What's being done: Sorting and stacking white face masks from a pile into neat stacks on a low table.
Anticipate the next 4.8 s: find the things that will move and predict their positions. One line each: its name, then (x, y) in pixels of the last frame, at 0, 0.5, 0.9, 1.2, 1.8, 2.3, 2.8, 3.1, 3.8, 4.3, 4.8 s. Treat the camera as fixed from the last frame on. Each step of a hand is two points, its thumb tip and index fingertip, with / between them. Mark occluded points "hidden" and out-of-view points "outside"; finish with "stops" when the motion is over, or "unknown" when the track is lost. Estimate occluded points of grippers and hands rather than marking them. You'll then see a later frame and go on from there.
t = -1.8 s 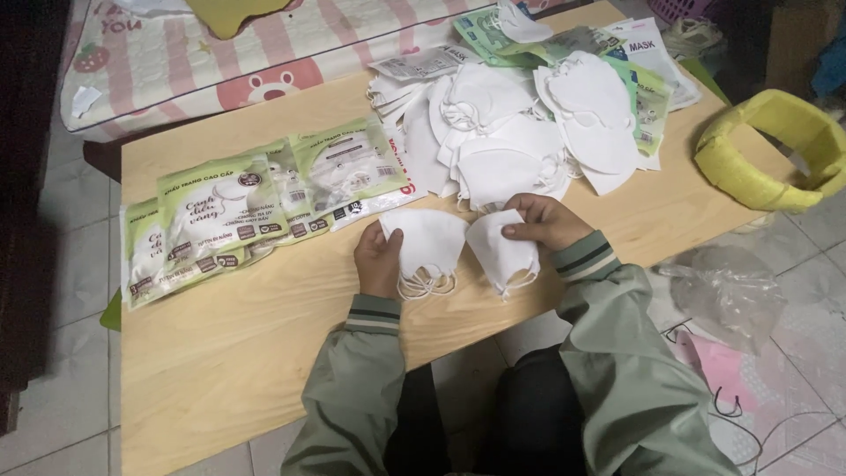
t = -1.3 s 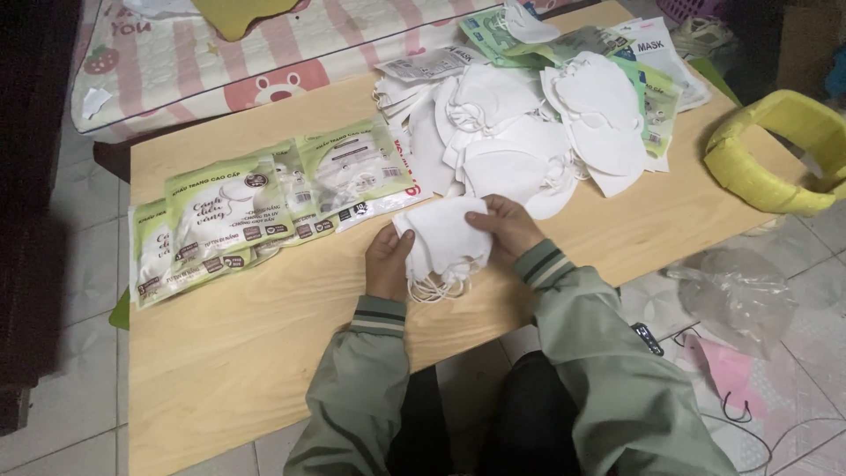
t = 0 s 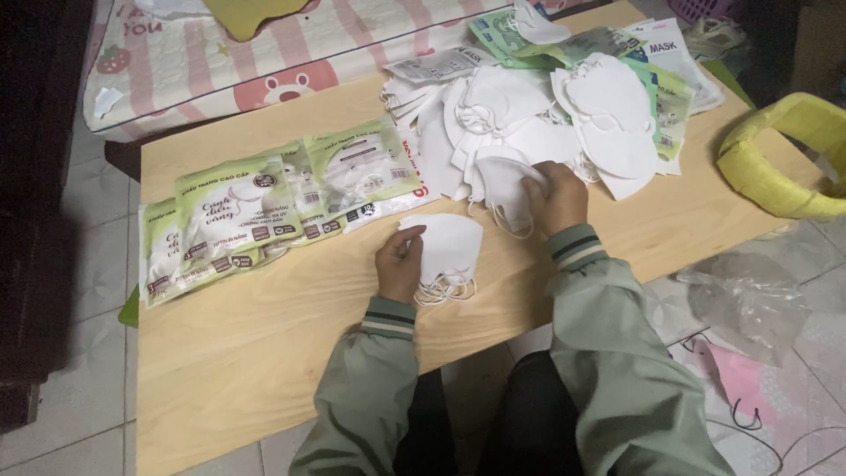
white face mask: (509, 185) (448, 249) (450, 247) (451, 250) hidden hidden hidden hidden hidden hidden hidden
white face mask: hidden (508, 175) (508, 175) (504, 181) (465, 238) (445, 252) stops
small bunch of white masks: (505, 97) (505, 97) (505, 97) (505, 97) (505, 97) (505, 97) (491, 91) (495, 90) (528, 232) (535, 233) (542, 235)
right hand: (529, 180)/(535, 169) (465, 244)/(465, 237) (483, 210)/(490, 197) (518, 198)/(542, 164) (493, 227)/(490, 222) (469, 230)/(466, 219) (483, 133)/(494, 97) (523, 126)/(516, 107) (541, 235)/(552, 205) (539, 228)/(554, 209) (560, 207)/(563, 199)

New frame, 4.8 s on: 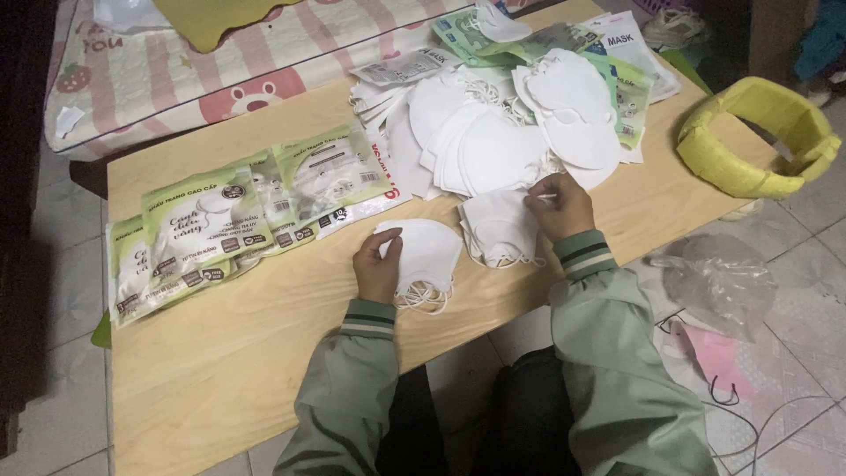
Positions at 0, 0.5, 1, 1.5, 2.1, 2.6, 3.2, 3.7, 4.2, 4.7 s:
white face mask: (502, 219) (434, 253) (433, 269) (432, 252) (428, 250) (429, 249) hidden hidden hidden hidden
white face mask: hidden (502, 218) (502, 218) (499, 219) (495, 221) (500, 213) (431, 246) stops
white face mask: hidden hidden hidden hidden hidden hidden (512, 213) (496, 225) (489, 231) (489, 232)
left hand: (399, 240)/(398, 229) (403, 238)/(403, 228) (420, 244)/(418, 230) (404, 241)/(399, 221) (402, 241)/(404, 229) (401, 241)/(404, 229) (402, 235)/(404, 232) (392, 232)/(390, 227) (384, 235)/(384, 221) (384, 235)/(388, 224)
right hand: (532, 201)/(534, 193) (454, 226)/(450, 232) (429, 243)/(428, 238) (476, 210)/(474, 200) (511, 229)/(530, 205) (529, 196)/(530, 186) (460, 230)/(458, 224) (511, 228)/(527, 205) (504, 235)/(512, 216) (504, 237)/(516, 216)

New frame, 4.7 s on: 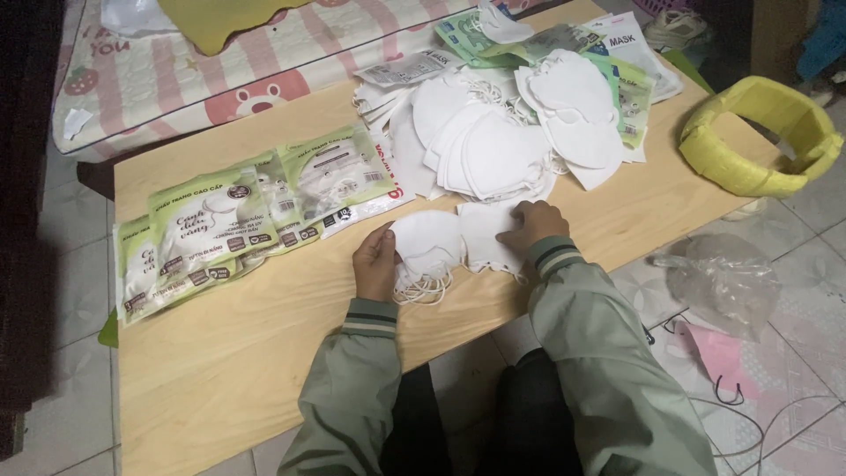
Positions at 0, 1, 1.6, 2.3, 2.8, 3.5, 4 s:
white face mask: (489, 233) (458, 241) (435, 248) (432, 244) (434, 244) (427, 243) hidden
white face mask: hidden hidden hidden (493, 236) (496, 235) (483, 234) (443, 261)
left hand: (385, 235)/(389, 224) (392, 237)/(395, 231) (398, 241)/(400, 233) (393, 238)/(397, 232) (394, 239)/(398, 232) (394, 237)/(397, 230) (409, 243)/(412, 236)
right hand: (505, 238)/(516, 216) (479, 228)/(485, 215) (453, 230)/(460, 219) (516, 229)/(513, 222) (518, 234)/(519, 217) (495, 221)/(490, 208) (441, 235)/(438, 225)

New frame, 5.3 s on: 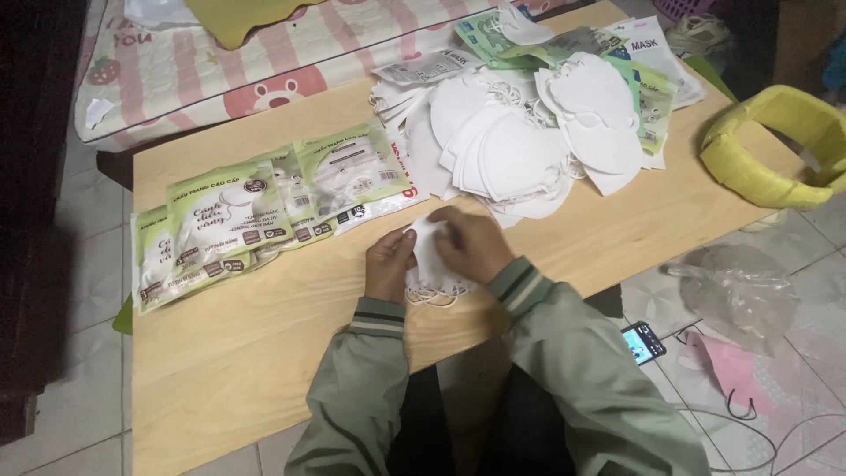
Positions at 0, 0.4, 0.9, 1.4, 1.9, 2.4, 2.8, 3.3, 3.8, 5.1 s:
white face mask: (518, 157) (518, 157) (518, 157) (518, 157) (510, 156) (511, 159) (508, 160) (510, 164) (541, 155) (451, 256)
right hand: (443, 240)/(432, 217) (468, 264)/(462, 257) (548, 382)/(541, 373) (584, 333)/(589, 314) (511, 182)/(532, 139) (510, 175)/(534, 133) (502, 178)/(532, 132) (506, 180)/(529, 153) (534, 153)/(552, 146) (494, 175)/(521, 132)

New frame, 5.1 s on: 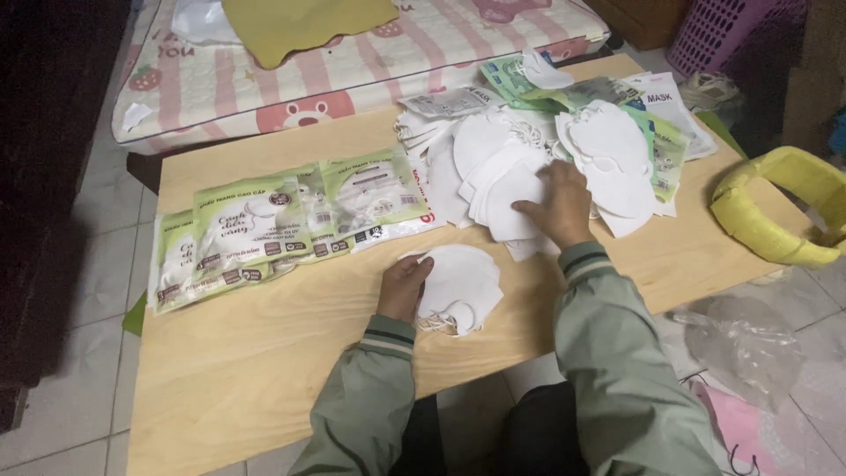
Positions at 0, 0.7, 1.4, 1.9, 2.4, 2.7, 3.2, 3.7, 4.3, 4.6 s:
fanned bunch of white masks: (512, 196) (503, 205) (494, 213) (484, 223) (482, 233) (536, 202) (613, 162) stops
white face mask: hidden hidden (475, 166) (475, 166) (475, 166) (475, 166) (475, 166) (476, 163) (442, 267) (444, 266)
right hand: (515, 205)/(544, 167) (518, 220)/(539, 181) (521, 232)/(529, 194) (512, 240)/(504, 191) (516, 249)/(502, 227) (549, 206)/(561, 186) (591, 165)/(615, 141) (484, 194)/(483, 188) (472, 255)/(470, 239) (435, 270)/(435, 256)

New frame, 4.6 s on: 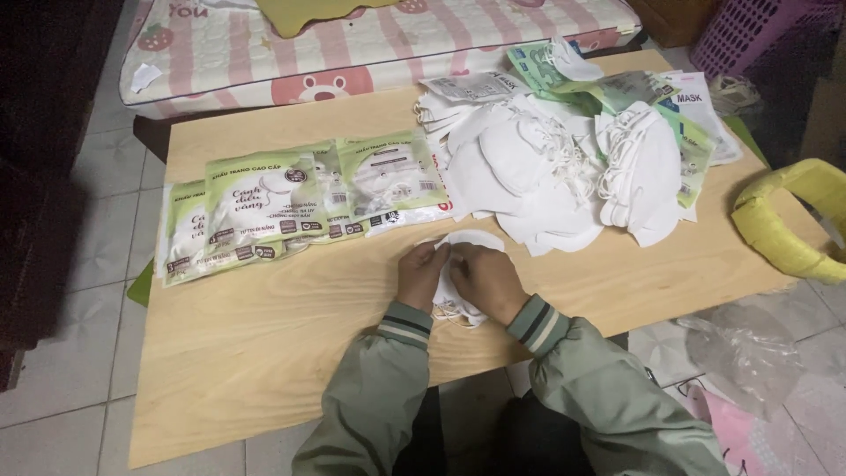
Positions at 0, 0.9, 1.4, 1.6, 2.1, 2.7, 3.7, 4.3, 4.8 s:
white face mask: (465, 262) (478, 271) (477, 272) (479, 275) (481, 273) (479, 272) hidden hidden hidden
thick bunch of white masks: (512, 157) (513, 159) (615, 146) (598, 187) (566, 261) (563, 261) (594, 267) stops
white face mask: hidden hidden hidden hidden (564, 251) (561, 251) (470, 266) (478, 261) hidden
white face mask: hidden hidden hidden hidden hidden hidden (574, 256) (576, 250) (498, 253)
right hand: (455, 264)/(455, 250) (515, 195)/(525, 158) (642, 163)/(665, 140) (633, 220)/(644, 198) (571, 267)/(579, 241) (572, 263)/(573, 258) (494, 270)/(495, 267) (554, 269)/(553, 263) (504, 263)/(508, 257)

